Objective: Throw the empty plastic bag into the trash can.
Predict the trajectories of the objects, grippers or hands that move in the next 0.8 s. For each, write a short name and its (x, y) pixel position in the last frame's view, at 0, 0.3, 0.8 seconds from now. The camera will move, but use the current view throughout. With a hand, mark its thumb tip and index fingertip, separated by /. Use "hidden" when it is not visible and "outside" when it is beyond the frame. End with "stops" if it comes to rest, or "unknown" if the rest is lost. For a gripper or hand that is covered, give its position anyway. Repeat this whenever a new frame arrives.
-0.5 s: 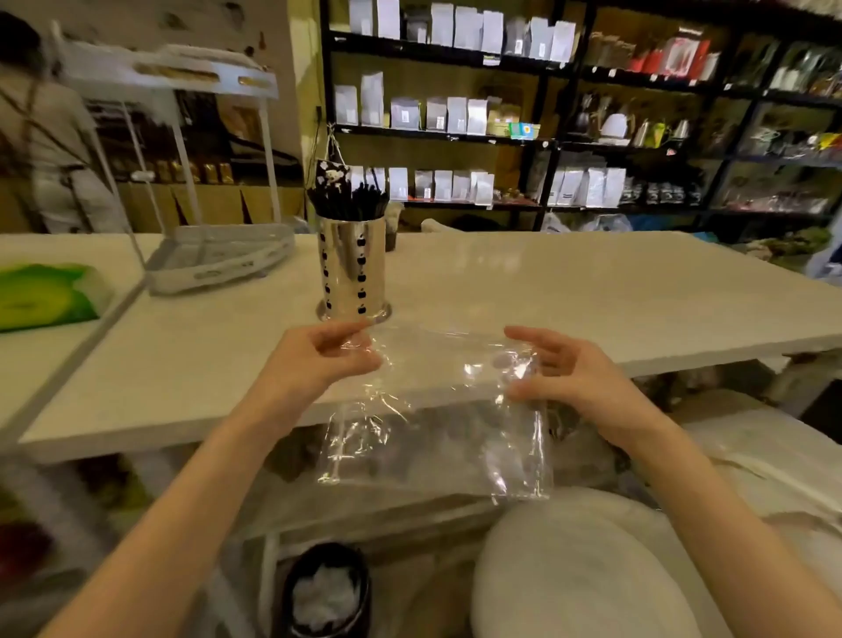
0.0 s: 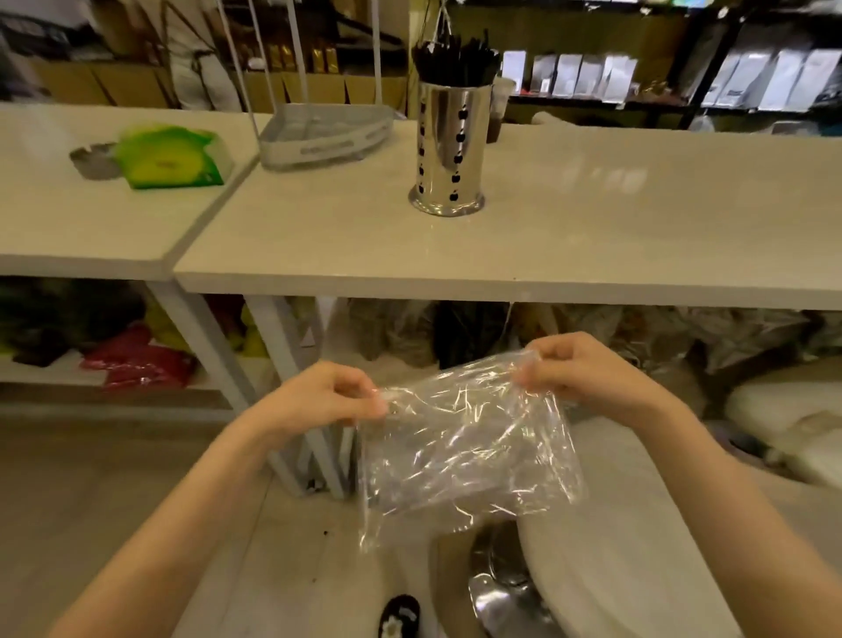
clear empty plastic bag: (464, 447) (443, 447) (392, 463)
left hand: (394, 413)/(383, 416) (394, 475)/(397, 479) (374, 495)/(379, 488)
right hand: (508, 382)/(515, 384) (465, 388)/(459, 399) (404, 487)/(417, 469)

